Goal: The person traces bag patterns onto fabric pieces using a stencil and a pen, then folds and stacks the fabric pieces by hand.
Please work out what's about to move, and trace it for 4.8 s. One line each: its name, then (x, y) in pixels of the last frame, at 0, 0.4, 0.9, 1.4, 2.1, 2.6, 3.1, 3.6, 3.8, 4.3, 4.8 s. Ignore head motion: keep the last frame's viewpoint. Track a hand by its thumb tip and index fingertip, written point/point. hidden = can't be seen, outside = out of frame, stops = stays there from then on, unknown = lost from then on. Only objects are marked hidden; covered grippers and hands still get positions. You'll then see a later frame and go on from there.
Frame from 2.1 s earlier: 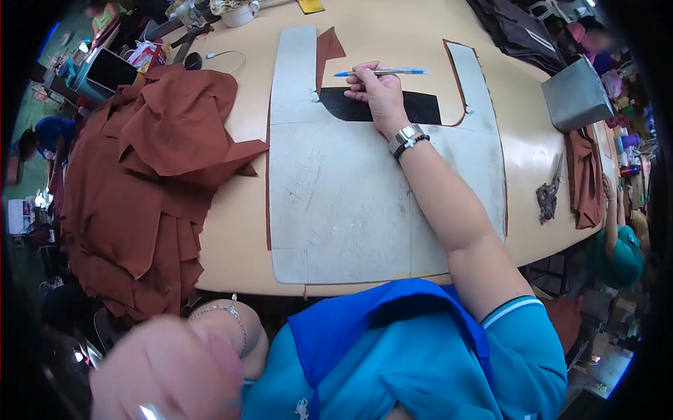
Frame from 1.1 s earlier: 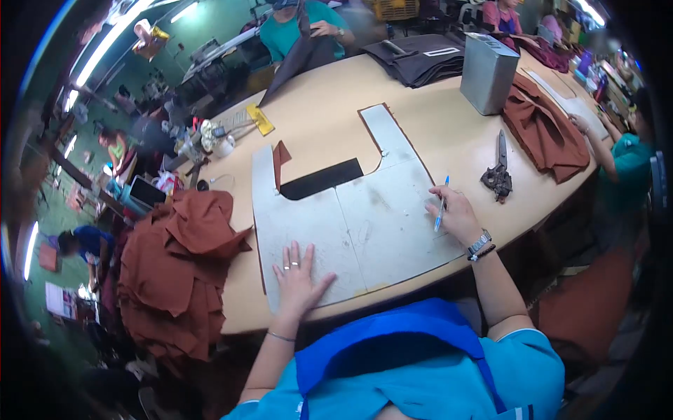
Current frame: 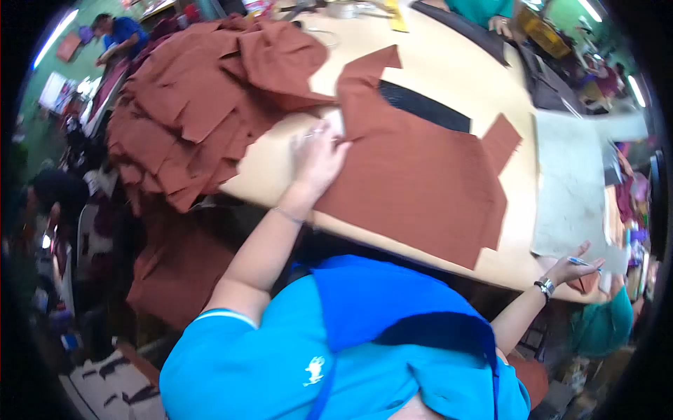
pale grey bag stencil: (573, 187) (546, 187) stops
blue ballpoint pen: (584, 265) (487, 172) (485, 173) (484, 173) (488, 173) (458, 221) (523, 229) (517, 220) (528, 204) (539, 176) (547, 178)
rust-brown fabric bag panel: (415, 178) (212, 141) (166, 256) (190, 259) stops
rust-brown fabric bag panel: (279, 63) (279, 63) (279, 63) (279, 63) (290, 64) (404, 144) (438, 169) (456, 196) (459, 193) (463, 174) (449, 127)
left hand: (350, 143)/(337, 131) (108, 132)/(118, 116) (134, 311)/(133, 314) (173, 132)/(159, 114) (288, 94)/(288, 78) (407, 205)/(423, 194) (372, 172)/(384, 168) (451, 184)/(467, 170) (445, 163)/(447, 148) (464, 105)/(463, 80) (401, 48)/(400, 41)
right hand: (586, 237)/(600, 247) (479, 158)/(487, 142) (472, 162)/(479, 146) (471, 162)/(481, 146) (472, 163)/(485, 148) (449, 217)/(452, 209) (506, 219)/(514, 215) (490, 219)/(516, 189) (512, 183)/(516, 172) (527, 151)/(532, 140) (534, 163)/(538, 156)

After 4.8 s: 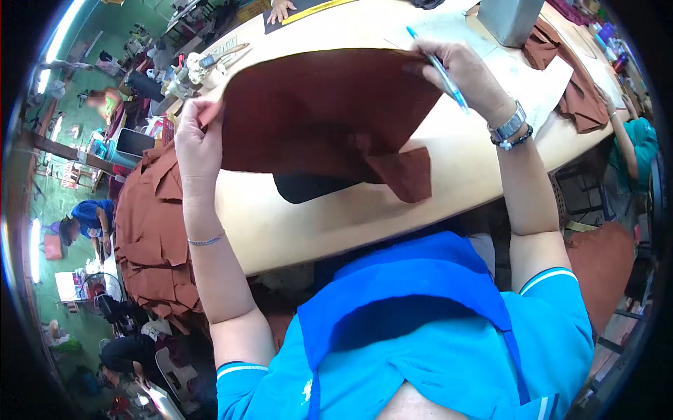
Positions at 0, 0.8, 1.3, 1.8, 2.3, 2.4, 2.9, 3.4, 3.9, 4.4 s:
pale grey bag stencil: (517, 79) (517, 79) (517, 79) (517, 79) (517, 79) (466, 62) (467, 41) (385, 27) (324, 114) (351, 153)
blue ballpoint pen: (439, 69) (460, 47) (474, 32) (453, 167) (546, 118) (551, 115) (570, 75) (548, 70) (511, 65) (471, 121)
rust-brown fabric bag panel: (326, 110) (349, 76) (297, 14) (349, 142) (354, 161) stops
left hand: (224, 106)/(220, 101) (216, 65)/(213, 67) (193, 100)/(193, 83) (278, 218)/(288, 202) (295, 237)/(295, 224) (299, 235)/(294, 221) (304, 232)/(296, 217) (263, 168)/(268, 153) (253, 163)/(249, 152) (270, 196)/(258, 185)
right hand: (412, 71)/(411, 60) outside outside (441, 165)/(440, 160) (534, 107)/(549, 104) (538, 104)/(556, 103) (545, 50)/(547, 43) outside (460, 48)/(455, 33) (444, 123)/(453, 103)

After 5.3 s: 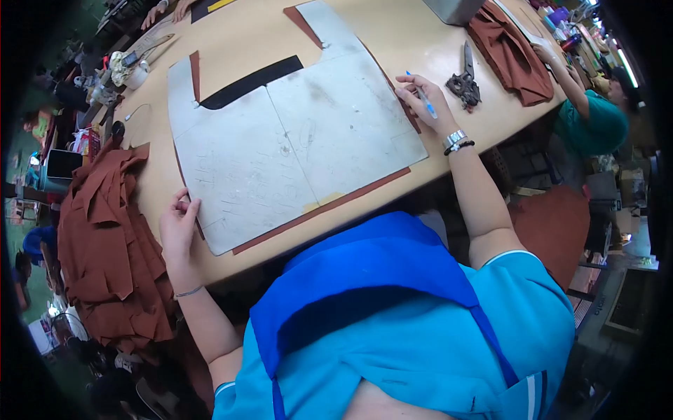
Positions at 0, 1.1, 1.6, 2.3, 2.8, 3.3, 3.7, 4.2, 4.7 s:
blue ballpoint pen: (422, 96) (378, 69) (296, 60) (291, 72) (258, 65) (213, 85) (215, 81) (361, 34) (357, 37)
left hand: (197, 201)/(187, 189) (239, 123)/(229, 104) (258, 111)/(252, 93) (253, 118)/(243, 106) (239, 134)/(216, 119) stops
right hand: (395, 94)/(397, 82) (356, 60)/(347, 57) (274, 73)/(276, 72) (271, 84)/(275, 82) (236, 80)/(236, 79) (201, 101)/(206, 100) (202, 97)/(206, 96) (339, 39)/(340, 40) (335, 43)/(337, 44)

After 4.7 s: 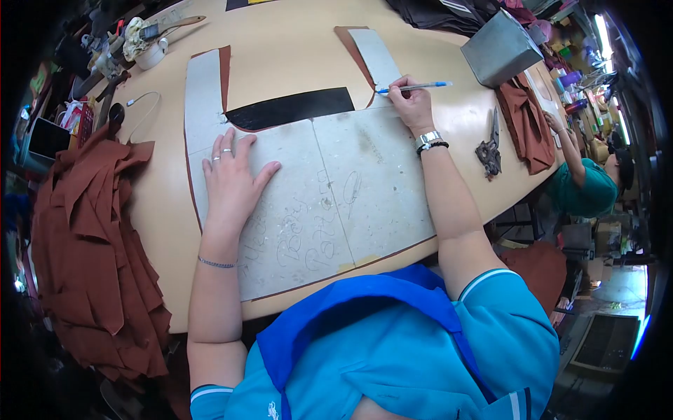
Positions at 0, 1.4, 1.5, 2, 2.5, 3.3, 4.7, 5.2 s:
pale grey bag stencil: (326, 189) (319, 182) (318, 181) (321, 187) (478, 79) (453, 89) stops
blue ballpoint pen: (413, 87) (439, 151) (441, 156) (466, 154) (535, 155) (345, 155) (297, 144) (297, 146)

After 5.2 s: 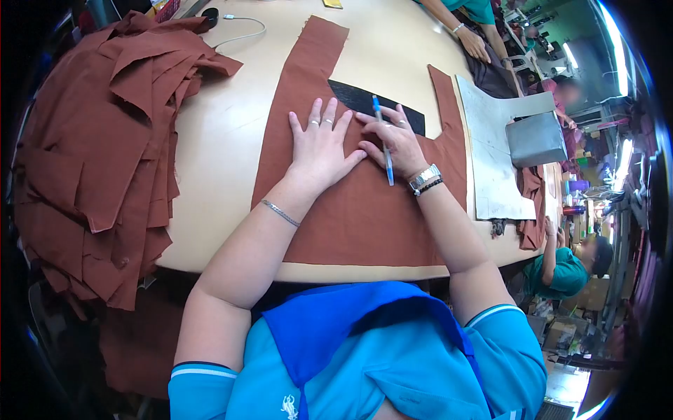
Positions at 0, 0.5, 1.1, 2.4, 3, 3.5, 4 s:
blue ballpoint pen: (383, 141) (391, 138) (389, 137) (439, 196) (457, 189) (472, 181) (479, 184)
rust-brown fabric bag panel: (357, 205) (357, 205) (357, 205) (357, 205) (374, 189) (280, 203) (143, 363)
right hand: (362, 143)/(369, 127) (366, 139)/(369, 119) (364, 139)/(372, 125) (429, 188)/(439, 177) (453, 177)/(458, 167) (478, 186)/(480, 162) (454, 190)/(459, 171)

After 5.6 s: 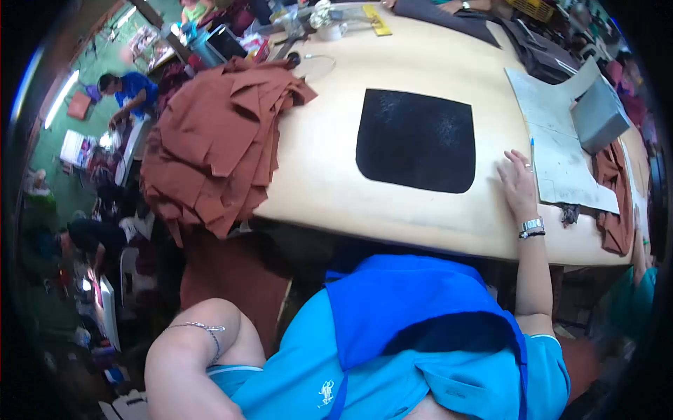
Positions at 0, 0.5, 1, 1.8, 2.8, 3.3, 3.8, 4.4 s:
blue ballpoint pen: (533, 163) (534, 162) (534, 162) (534, 162) (534, 162) hidden hidden (583, 206)

